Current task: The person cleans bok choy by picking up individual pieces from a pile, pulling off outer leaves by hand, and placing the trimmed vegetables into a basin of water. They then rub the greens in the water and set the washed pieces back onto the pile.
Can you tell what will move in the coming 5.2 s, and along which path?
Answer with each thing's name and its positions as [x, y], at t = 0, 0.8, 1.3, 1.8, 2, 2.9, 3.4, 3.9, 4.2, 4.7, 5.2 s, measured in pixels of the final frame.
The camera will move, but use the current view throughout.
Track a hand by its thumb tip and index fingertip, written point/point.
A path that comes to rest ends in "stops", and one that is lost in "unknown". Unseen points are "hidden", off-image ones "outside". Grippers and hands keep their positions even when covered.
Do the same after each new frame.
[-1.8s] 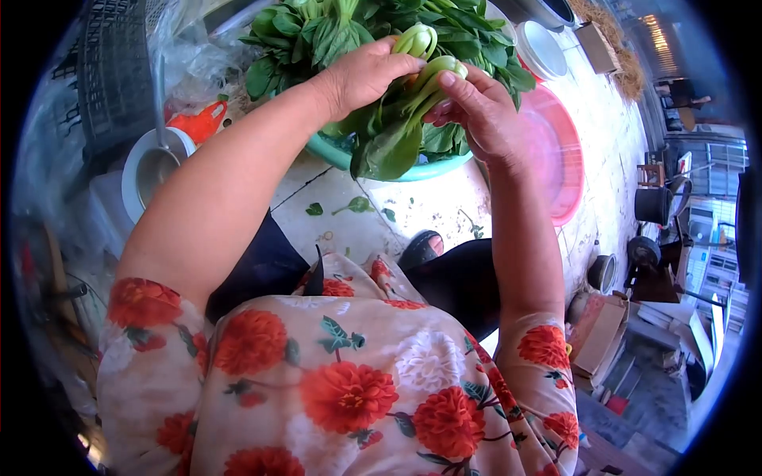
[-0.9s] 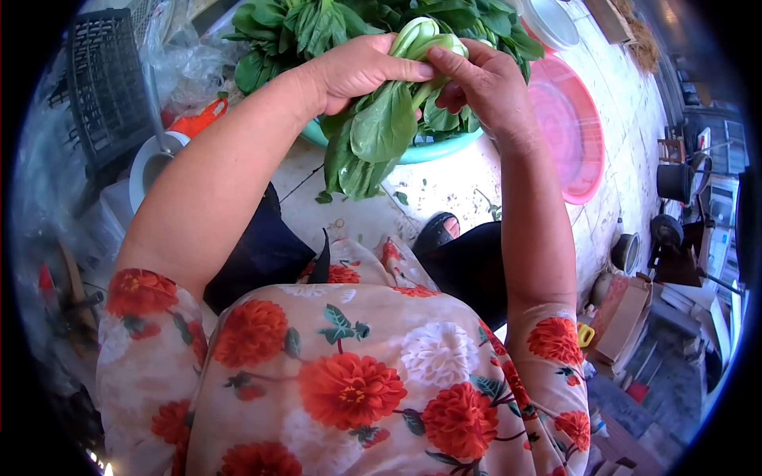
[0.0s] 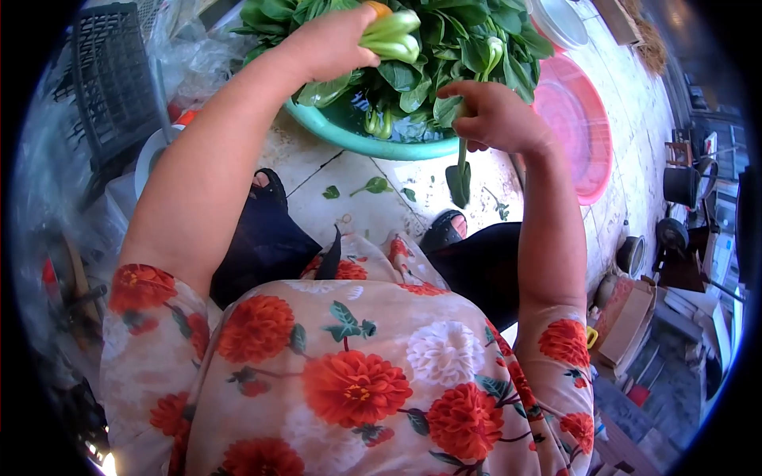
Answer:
bunch of bok choy: [371, 45] [411, 109] [407, 120] [405, 111] [400, 98] [381, 102] [393, 111] [396, 116] [396, 117] [424, 128] [412, 112]
left hand: [378, 66]/[386, 24] [458, 105]/[458, 80] [458, 105]/[458, 97] [447, 89]/[451, 80] [438, 59]/[445, 60] [430, 103]/[426, 92] [447, 97]/[441, 96] [449, 103]/[447, 88] [448, 99]/[445, 96] [465, 114]/[463, 95] [441, 103]/[446, 90]
right hand: [461, 121]/[443, 94] [469, 42]/[481, 32] [455, 45]/[448, 36] [452, 40]/[447, 37] [450, 61]/[448, 41] [457, 106]/[452, 90] [457, 93]/[458, 51] [452, 69]/[460, 67] [452, 70]/[456, 66] [453, 66]/[451, 58] [463, 81]/[463, 66]

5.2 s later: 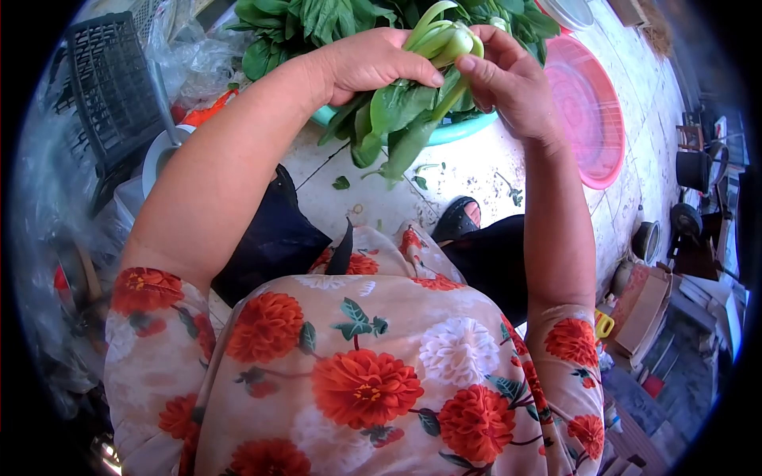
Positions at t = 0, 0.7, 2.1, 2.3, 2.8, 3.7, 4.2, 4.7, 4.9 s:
bunch of bok choy: [412, 93] [413, 98] [424, 96] [418, 98] [378, 79] [413, 136] [423, 143] [411, 88] [414, 80]
left hand: [441, 82]/[447, 69] [447, 105]/[450, 82] [403, 102]/[408, 82] [390, 104]/[397, 86] [394, 91]/[398, 66] [462, 132]/[465, 128] [460, 126]/[457, 118] [451, 66]/[453, 75] [450, 62]/[456, 69]
right hand: [463, 58]/[463, 43] [483, 50]/[473, 47] [461, 70]/[462, 73] [451, 81]/[454, 85] [444, 149]/[443, 123] [443, 61]/[448, 59] [444, 61]/[449, 54] [476, 48]/[460, 53] [463, 62]/[459, 57]

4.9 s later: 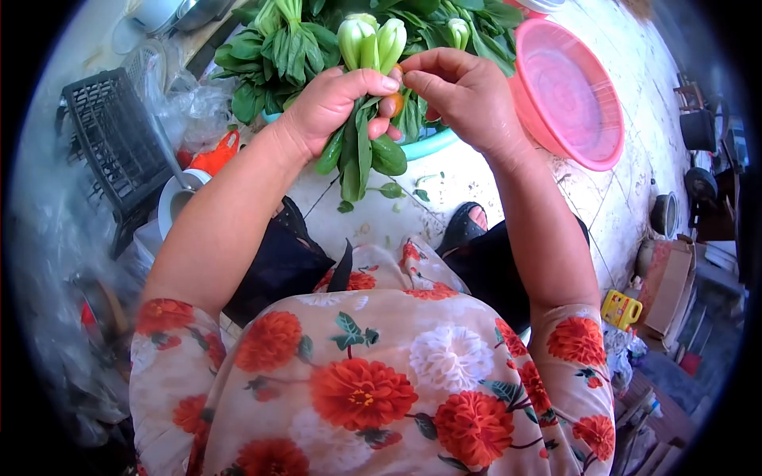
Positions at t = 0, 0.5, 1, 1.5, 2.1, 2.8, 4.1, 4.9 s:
bunch of bok choy: [364, 105] [361, 97] [352, 86] [361, 96] [359, 86] [370, 139] [355, 76] [403, 105]
left hand: [391, 80]/[403, 84] [393, 78]/[402, 78] [385, 77]/[386, 64] [399, 94]/[398, 76] [409, 79]/[400, 63] [400, 140]/[400, 128] [381, 64]/[382, 61] [410, 125]/[383, 98]
right hand: [409, 75]/[407, 71] [422, 76]/[421, 67] [411, 95]/[409, 93] [424, 101]/[426, 95] [438, 72]/[429, 80] [392, 153]/[413, 76] [420, 110]/[427, 115] [453, 49]/[419, 63]

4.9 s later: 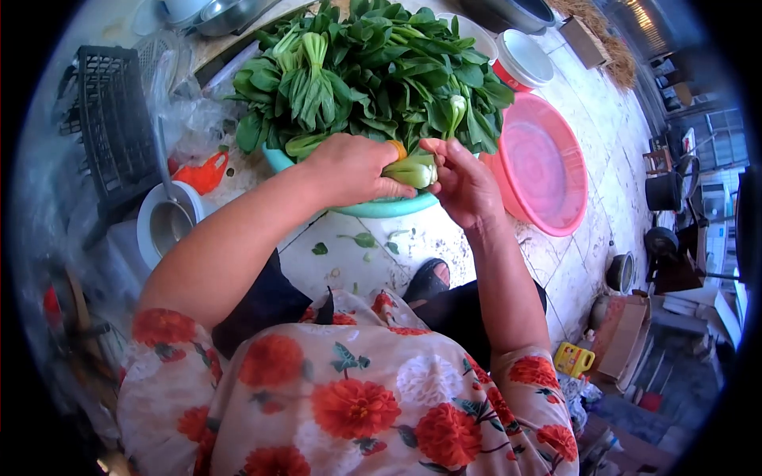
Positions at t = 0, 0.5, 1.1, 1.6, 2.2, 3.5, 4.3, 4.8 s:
bunch of bok choy: [402, 171] [385, 182] [358, 66] stops
bunch of bok choy: hidden hidden hidden hidden hidden [405, 166] [383, 171] [379, 179]
left hand: [413, 194]/[391, 165] [380, 200]/[362, 180] [362, 61]/[323, 35] [456, 457]/[474, 464] [272, 459]/[321, 469] [390, 185]/[397, 135] [396, 153]/[389, 132] [402, 162]/[394, 147]
right hand: [459, 137]/[427, 141] [393, 177]/[395, 179] [382, 221]/[380, 207] [384, 214]/[385, 203] [344, 188]/[352, 166] [420, 147]/[401, 165] [397, 137]/[413, 126] [401, 146]/[400, 145]

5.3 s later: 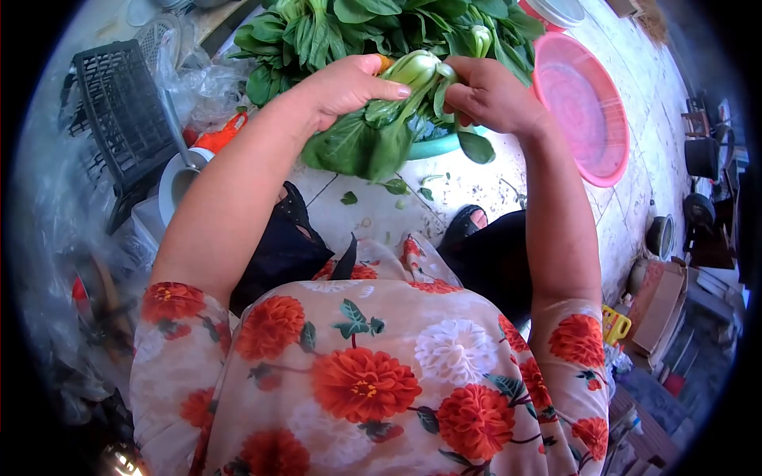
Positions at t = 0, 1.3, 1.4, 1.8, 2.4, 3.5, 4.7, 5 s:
bunch of bok choy: [387, 117] [410, 100] [407, 101] [393, 160] [395, 114] [391, 114] [375, 97] [373, 95]
left hand: [411, 88]/[408, 77] [412, 90]/[400, 73] [405, 90]/[394, 70] [421, 151]/[437, 80] [421, 82]/[411, 61] [422, 91]/[418, 64] [419, 86]/[405, 89] [415, 89]/[406, 80]
right hand: [450, 92]/[443, 91] [438, 53]/[452, 75] [436, 59]/[452, 79] [423, 93]/[429, 105] [434, 70]/[426, 74] [423, 72]/[433, 58] [431, 112]/[436, 115] [435, 123]/[432, 121]

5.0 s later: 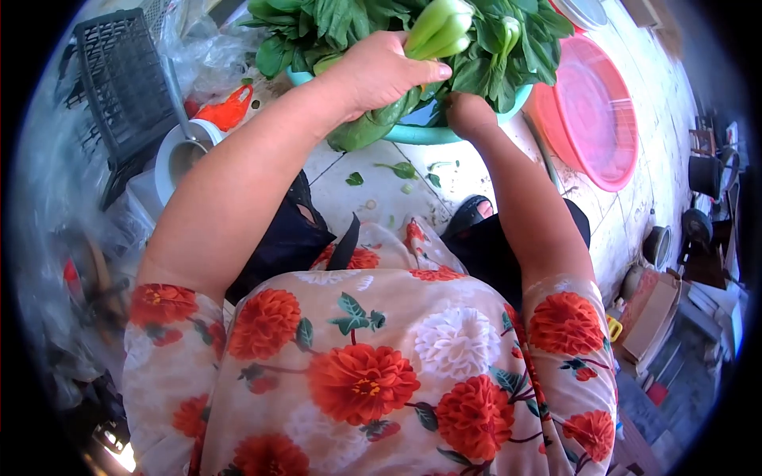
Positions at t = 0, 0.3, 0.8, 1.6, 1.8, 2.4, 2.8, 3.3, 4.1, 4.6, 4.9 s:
bunch of bok choy: [402, 74] [388, 67] [410, 80] [423, 92] [429, 122] [403, 75] [418, 59] [433, 58] [428, 121] [383, 149] [386, 80]
left hand: [450, 73]/[437, 62] [424, 70]/[416, 60] [447, 83]/[440, 79] [459, 102]/[450, 103] [446, 157]/[428, 148] [436, 72]/[427, 58] [453, 47]/[448, 51] [478, 66]/[459, 45] [439, 143]/[409, 113] [417, 149]/[408, 118] [404, 84]/[386, 63]
right hand: [453, 110]/[450, 108] [451, 103]/[448, 103] [455, 83]/[456, 87] [487, 80]/[485, 40] [455, 118]/[461, 64] [436, 129]/[441, 122] [488, 99]/[484, 102] [571, 66]/[495, 31] [477, 93]/[470, 99] [430, 124]/[428, 113] [442, 129]/[440, 117]

